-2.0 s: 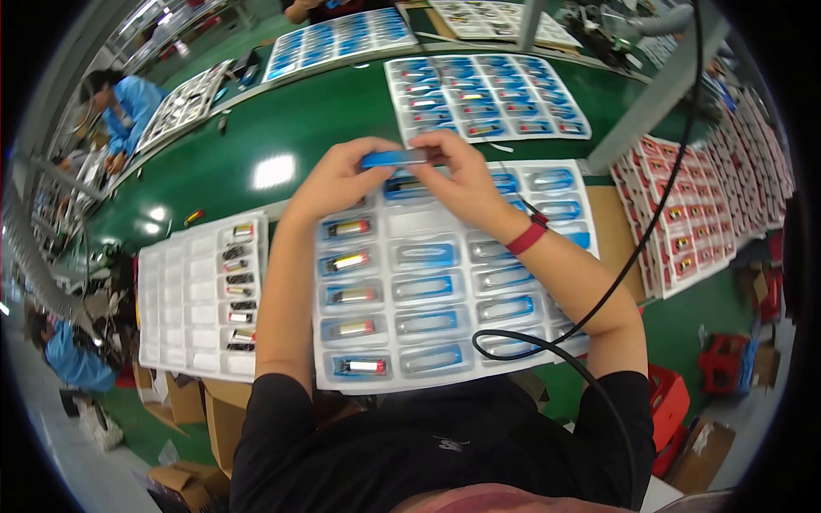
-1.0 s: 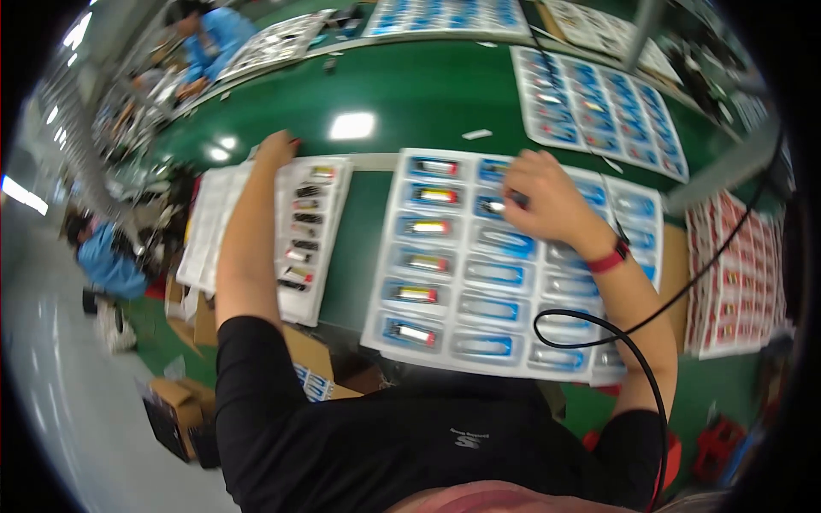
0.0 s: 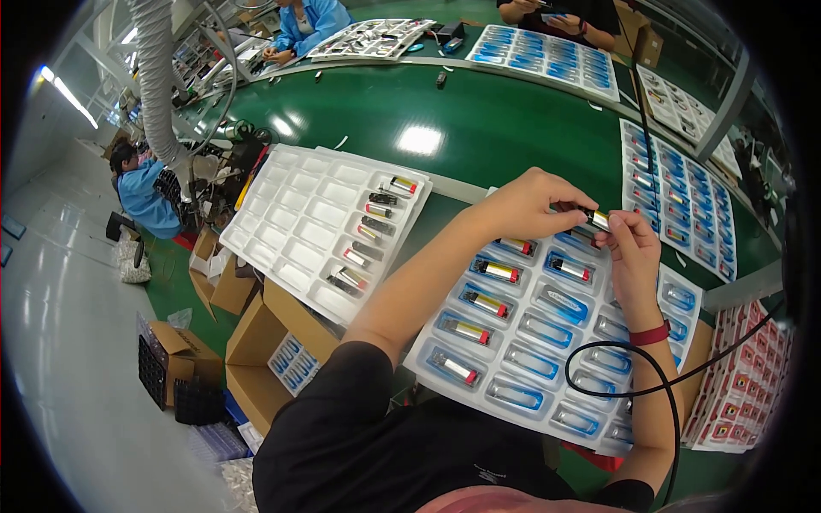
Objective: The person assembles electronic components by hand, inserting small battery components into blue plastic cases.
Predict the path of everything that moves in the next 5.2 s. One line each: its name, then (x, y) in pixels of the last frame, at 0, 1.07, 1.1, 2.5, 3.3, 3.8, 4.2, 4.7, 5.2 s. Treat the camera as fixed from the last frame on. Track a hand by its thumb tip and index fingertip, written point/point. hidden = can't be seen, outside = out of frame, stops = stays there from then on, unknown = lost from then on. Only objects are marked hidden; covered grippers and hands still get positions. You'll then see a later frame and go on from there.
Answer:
blue plastic case with battery: (570, 268) (570, 268) (570, 268) (570, 268) (570, 268) (570, 268) (570, 268) (570, 268) (564, 285)
blue plastic case: (561, 303) (561, 303) (561, 303) (587, 205) (591, 214) (589, 223) (586, 228) (599, 229) (577, 243)
yellow and silver battery with red end: (595, 219) (631, 230) (635, 228) (615, 217) hidden hidden hidden hidden hidden
left hand: (580, 223)/(589, 210) (552, 308)/(568, 300) (553, 303)/(572, 298) (571, 219)/(597, 197) (582, 218)/(596, 208) (569, 224)/(587, 210) (566, 229)/(582, 216) (582, 230)/(593, 218) (573, 261)/(584, 245)
right hand: (615, 220)/(609, 214) (611, 219)/(607, 209) (612, 219)/(609, 208) (608, 219)/(611, 210) (603, 227)/(606, 205) (601, 236)/(602, 216) (599, 238)/(596, 221) (600, 239)/(603, 218) (583, 292)/(575, 282)

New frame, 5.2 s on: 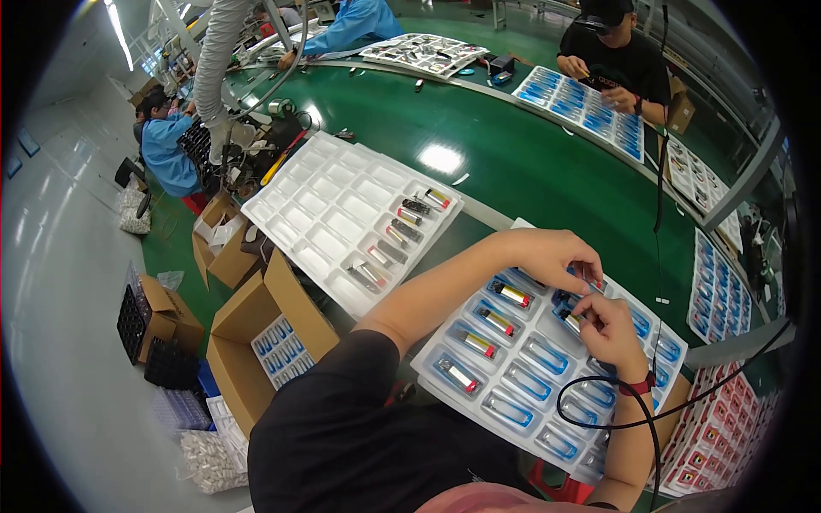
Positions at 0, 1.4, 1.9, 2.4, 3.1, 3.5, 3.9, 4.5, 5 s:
blue plastic case: (588, 278) (571, 291) stops
yellow and silver battery with red end: hidden (386, 133) hidden hidden (661, 241) (688, 338) (682, 359) (664, 356) (643, 343)
left hand: (582, 293)/(593, 281) (569, 291)/(576, 287) (402, 138)/(396, 128) (381, 146)/(387, 139) (611, 217)/(632, 196) (631, 301)/(657, 266) (609, 328)/(646, 301) (611, 327)/(623, 316) (552, 354)/(564, 343)
right hand: (585, 324)/(580, 313) (588, 296)/(587, 294) (588, 298)/(583, 296) (588, 296)/(584, 292) (633, 254)/(635, 227) (643, 317)/(651, 287) (639, 326)/(639, 310) (650, 327)/(638, 309) (636, 334)/(633, 320)

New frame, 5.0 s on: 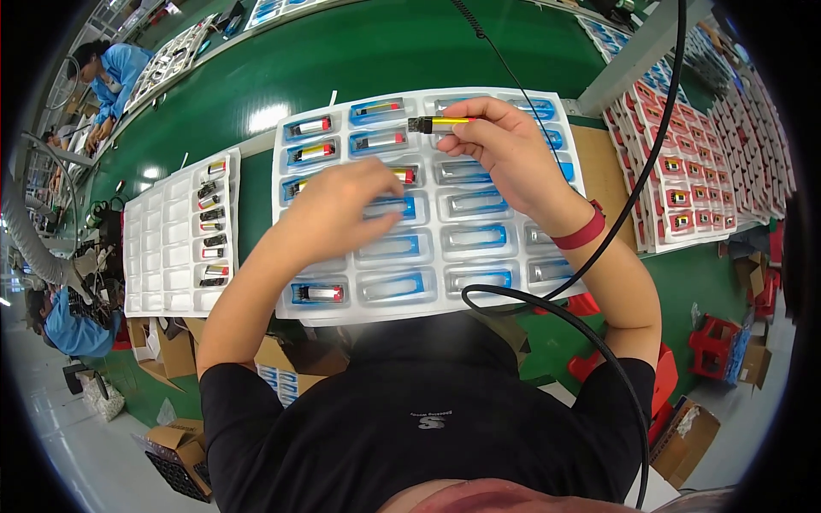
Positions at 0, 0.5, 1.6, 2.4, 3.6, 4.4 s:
blue plastic case: (390, 208) (365, 137) (370, 145) (383, 216) stops
yellow and silver battery with red end: (437, 124) (407, 118) hidden (383, 213) stops
left hand: (388, 212)/(390, 193) (361, 159)/(358, 114) (356, 156)/(369, 124) (323, 103)/(331, 69) (290, 99)/(302, 94) (286, 103)/(295, 96)
right hand: (458, 124)/(444, 114) (448, 121)/(436, 107) (412, 148)/(401, 118) (410, 205)/(414, 196) (403, 129)/(398, 96) (400, 132)/(395, 99)

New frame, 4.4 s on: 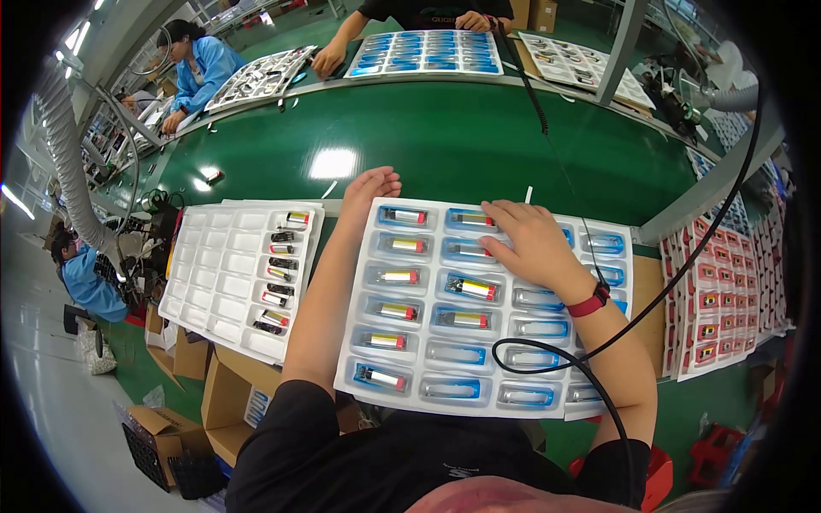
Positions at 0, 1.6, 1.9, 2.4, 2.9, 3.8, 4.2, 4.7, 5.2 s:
black and silver battery: (283, 236) (283, 236) (283, 236) (283, 236) (283, 236) (283, 236) (288, 226) (244, 214) (291, 231)

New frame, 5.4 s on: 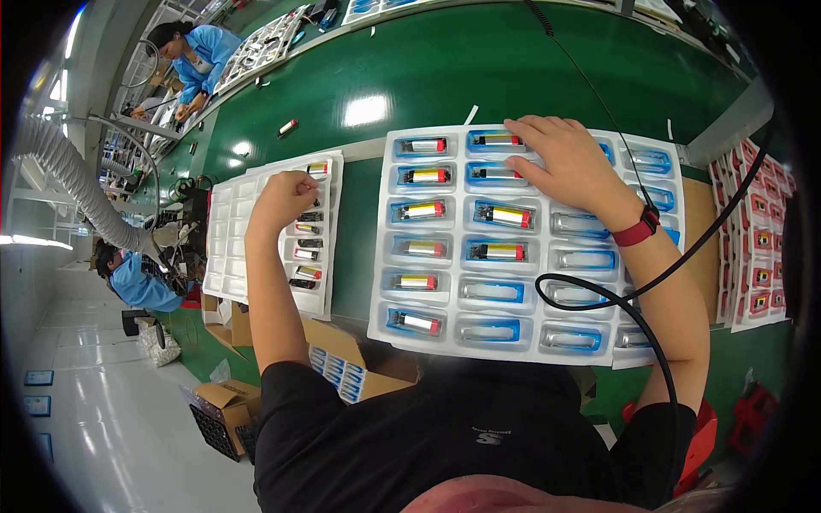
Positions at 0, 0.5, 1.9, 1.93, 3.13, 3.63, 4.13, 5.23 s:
blue plastic case: (491, 291) (491, 291) (491, 291) (491, 291) (466, 176) (503, 166) (502, 167) (506, 183)
yellow and silver battery with red end: (287, 126) (287, 126) (596, 208) (591, 209) (527, 206) (509, 186) (508, 183) hidden
left hand: (311, 193)/(310, 188) (310, 152)/(307, 153) (538, 171)/(542, 147) (531, 172)/(536, 150) (464, 196)/(467, 155) (502, 198)/(509, 142) (501, 198)/(505, 144) (477, 204)/(494, 169)
right hand: (518, 159)/(516, 125) (518, 168)/(514, 129) (604, 159)/(593, 147) (600, 164)/(589, 153) (565, 177)/(555, 156) (549, 175)/(547, 154) (549, 174)/(546, 153) (543, 196)/(526, 165)

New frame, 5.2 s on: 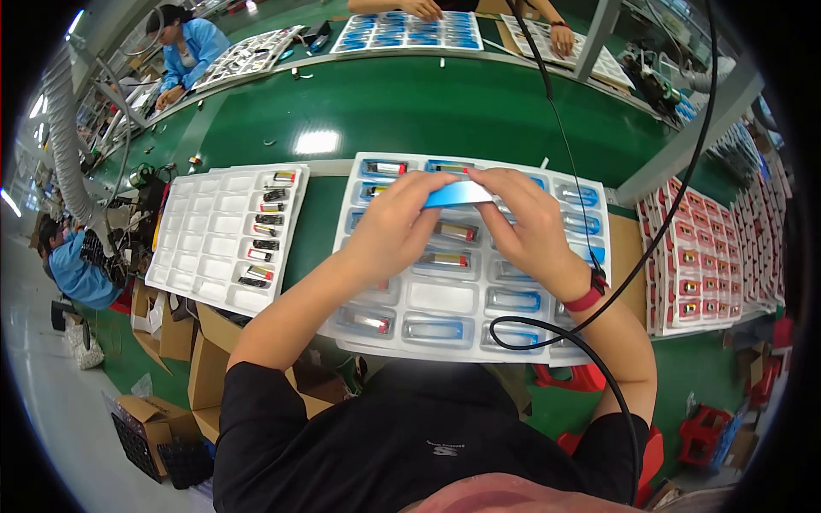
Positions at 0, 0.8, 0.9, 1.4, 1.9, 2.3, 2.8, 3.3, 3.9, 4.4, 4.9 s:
blue plastic case: (458, 195) (435, 253) (442, 255) (419, 289) (442, 276) stops
blue plastic case: (434, 330) (434, 330) (434, 330) (434, 330) (434, 330) (434, 330) (434, 330) (434, 330) (434, 330) (451, 332) (418, 184)
yellow and silver battery with red end: hidden hidden hidden (420, 288) (444, 276) stops
yellow and silver battery with red end: (195, 160) (195, 160) (195, 160) (195, 160) (202, 157) (221, 141) (235, 133) (253, 125) (453, 245) (482, 204) (477, 165)
left hand: (432, 210)/(451, 181) (425, 269)/(439, 245) (428, 273)/(442, 248) (248, 137)/(243, 126) (246, 153)/(246, 156) (247, 140)/(243, 133) (235, 149)/(232, 148) (258, 125)/(256, 118) (441, 269)/(429, 188) (437, 337)/(451, 317) (420, 184)/(424, 164)
right hand: (487, 205)/(477, 178) (467, 272)/(459, 252) (470, 276)/(461, 256) (453, 300)/(445, 288) (464, 284)/(455, 275) (464, 276)/(454, 268) (463, 273)/(459, 262) (482, 237)/(477, 216) (452, 244)/(444, 229) (491, 202)/(487, 198) (504, 170)/(497, 163)

